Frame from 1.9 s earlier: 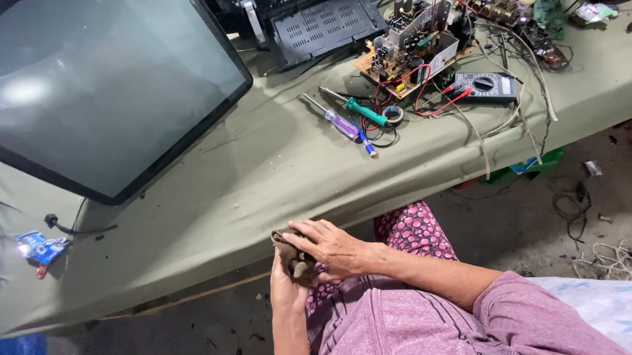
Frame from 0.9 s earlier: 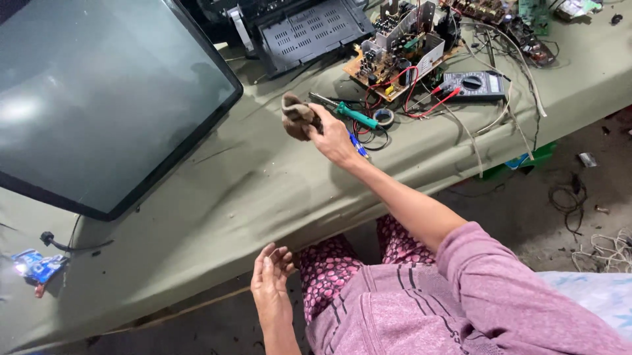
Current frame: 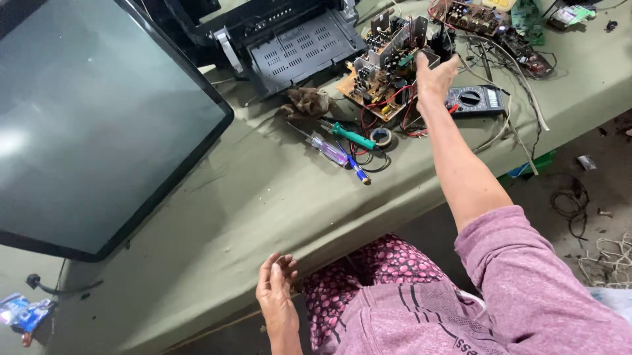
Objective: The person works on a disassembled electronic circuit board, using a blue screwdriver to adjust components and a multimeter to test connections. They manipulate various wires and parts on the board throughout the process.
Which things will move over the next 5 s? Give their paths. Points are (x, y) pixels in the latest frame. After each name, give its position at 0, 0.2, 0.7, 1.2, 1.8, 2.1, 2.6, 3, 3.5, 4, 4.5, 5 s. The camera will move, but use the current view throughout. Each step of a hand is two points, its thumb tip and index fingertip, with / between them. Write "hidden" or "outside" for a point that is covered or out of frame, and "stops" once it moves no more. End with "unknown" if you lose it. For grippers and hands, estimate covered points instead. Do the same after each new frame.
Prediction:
large brown circuit board: (393, 69) (392, 68) (393, 65) (392, 64) (391, 64) (402, 55) (415, 39) (435, 36) (431, 26) (308, 106) (263, 147) (259, 149)
left hand: (275, 266)/(279, 254) (274, 261)/(277, 248) (271, 262)/(276, 252) (270, 257)/(275, 247) (335, 111)/(331, 104) (366, 90)/(367, 98) (378, 87)/(387, 88) (391, 79)/(400, 80) (380, 83)/(383, 83) (295, 171)/(293, 158) (260, 205)/(258, 205) (251, 208)/(249, 208)
right hand: (420, 55)/(457, 57) (424, 74)/(451, 57) (431, 76)/(457, 58) (428, 73)/(462, 45) (428, 70)/(461, 44) (440, 55)/(462, 33) (458, 31)/outside (488, 34)/outside (487, 24)/outside (384, 88)/(393, 47) (318, 123)/(318, 95) (312, 131)/(316, 100)

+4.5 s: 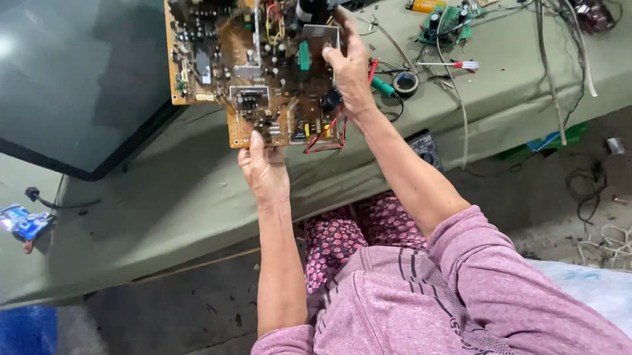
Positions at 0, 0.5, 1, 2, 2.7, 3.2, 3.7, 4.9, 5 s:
large brown circuit board: (259, 61) (246, 68) (241, 103) (214, 140) (232, 155) (243, 158) (245, 164) (261, 155) (261, 155)
black multimeter: (423, 150) (423, 150) (423, 150) (411, 166) (320, 67) (209, 78) (296, 68) (367, 50) (386, 44)
red and black test leads: (334, 133) (334, 133) (334, 133) (334, 133) (301, 157) (285, 169) (289, 163) (318, 151) (336, 153)
left hand: (254, 136)/(253, 136) (245, 138)/(243, 138) (239, 160)/(241, 168) (218, 195)/(218, 198) (217, 203)/(216, 195) (221, 201)/(219, 199) (225, 205)/(229, 207) (337, 186)/(339, 185) (337, 181)/(343, 174)
right hand: (326, 47)/(330, 10) (319, 58)/(328, 20) (422, 107)/(434, 118) (409, 181)/(425, 143) (344, 89)/(358, 25) (261, 99)/(239, 32) (325, 85)/(322, 18) (370, 67)/(394, 10) (381, 66)/(414, 2)

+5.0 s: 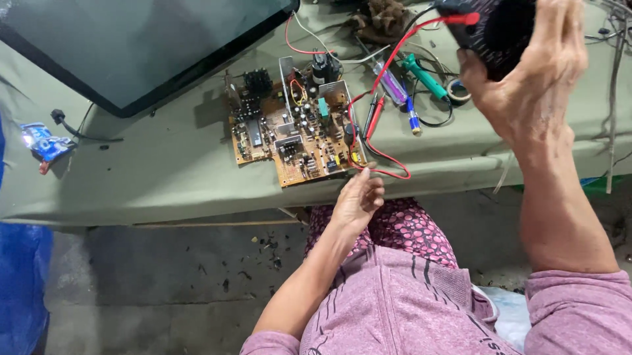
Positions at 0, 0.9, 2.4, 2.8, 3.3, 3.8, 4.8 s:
black multimeter: (497, 28) (479, 51) (487, 60) stops
blue screwdriver: (413, 115) (413, 115) (413, 115) (409, 112) (455, 74) (340, 137) (399, 87)
red and black test leads: (373, 143) (429, 151) (503, 93) (492, 118) stops
left hand: (369, 171)/(375, 166) (441, 171)/(448, 181) (263, 166)/(266, 156) (247, 174)/(250, 166) (250, 176)/(255, 168) (309, 166)/(315, 155) (217, 102)/(218, 104)
right hand: (466, 56)/outside (467, 68)/(503, 32) (536, 1)/outside (410, 133)/(422, 117) (489, 82)/(489, 75) (377, 143)/(373, 134) (384, 111)/(386, 109)

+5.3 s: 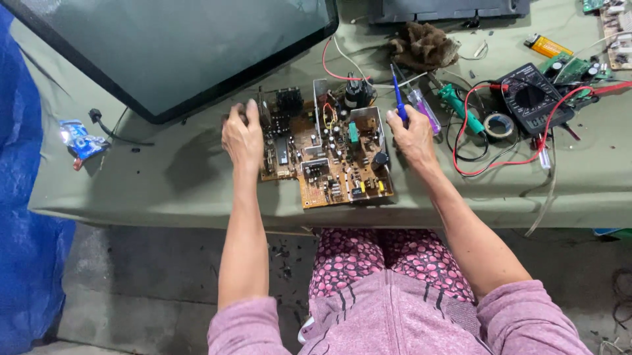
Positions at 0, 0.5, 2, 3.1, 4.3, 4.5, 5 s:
large brown circuit board: (324, 145) (325, 145) (328, 154) (327, 153) (302, 151) (303, 152) (296, 150)
blue screwdriver: (400, 102) (406, 98) (441, 126) (422, 133) (400, 130) (409, 125) (393, 126)
left hand: (251, 101)/(247, 109) (329, 135)/(315, 128) (297, 133)/(300, 139) (299, 130)/(300, 143) (299, 132)/(291, 135) (301, 136)/(291, 132) (339, 164)/(336, 162)
right hand: (391, 113)/(392, 120) (397, 113)/(393, 115) (443, 134)/(424, 132) (427, 154)/(426, 139) (411, 146)/(417, 135) (416, 139)/(418, 131) (400, 140)/(404, 133)

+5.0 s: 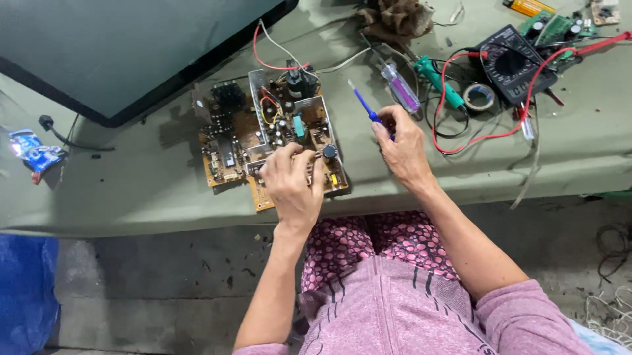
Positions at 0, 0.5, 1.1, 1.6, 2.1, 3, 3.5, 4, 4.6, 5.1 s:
large brown circuit board: (272, 140) (272, 140) (272, 140) (272, 140) (270, 143) (330, 146) (318, 148) stops
blue screwdriver: (367, 108) (305, 156) (215, 158) (197, 158) (185, 145) (280, 208) (268, 195) (270, 160) stops
left hand: (311, 157)/(307, 155) (303, 177)/(311, 170) (221, 180)/(226, 173) (203, 169)/(201, 166) (191, 158)/(194, 157) (281, 228)/(287, 221) (261, 217)/(258, 196) (264, 179)/(258, 172) (261, 174)/(257, 169) (264, 173)/(260, 169)
right hand: (375, 124)/(379, 116) (320, 178)/(321, 161) (318, 131)/(329, 109) (312, 117)/(321, 102) (317, 114)/(327, 113) (337, 82)/(339, 77) (338, 78)/(342, 65) (316, 132)/(314, 126) stops

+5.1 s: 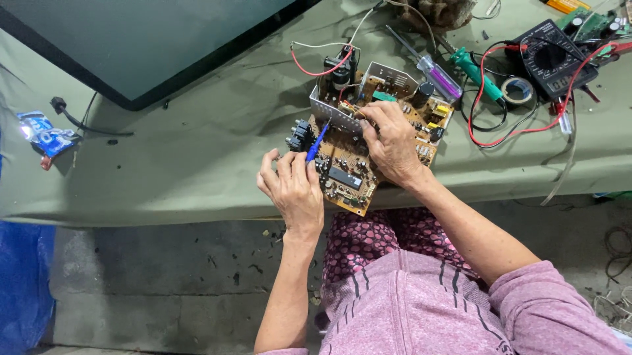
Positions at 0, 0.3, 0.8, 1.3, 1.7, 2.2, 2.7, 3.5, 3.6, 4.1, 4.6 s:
blue screwdriver: (317, 144) (317, 143) (320, 144) (319, 143) (317, 140) (318, 145) (319, 143) (319, 142) (319, 143) (260, 180) (298, 197)
left hand: (310, 159)/(306, 155) (308, 164)/(306, 154) (312, 164)/(310, 155) (312, 159)/(308, 153) (306, 163)/(303, 154) (304, 164)/(302, 156) (310, 160)/(307, 153) (308, 160)/(308, 153) (308, 159)/(307, 151) (269, 191)/(265, 183) (301, 215)/(310, 209)
right hand: (363, 119)/(360, 113) (363, 119)/(358, 115) (364, 120)/(360, 118) (365, 122)/(361, 118) (376, 117)/(368, 114) (382, 113)/(374, 111) (379, 114)/(371, 114) (376, 116)/(369, 115) (376, 116)/(369, 115) (363, 126)/(364, 122) (423, 64)/(438, 49)

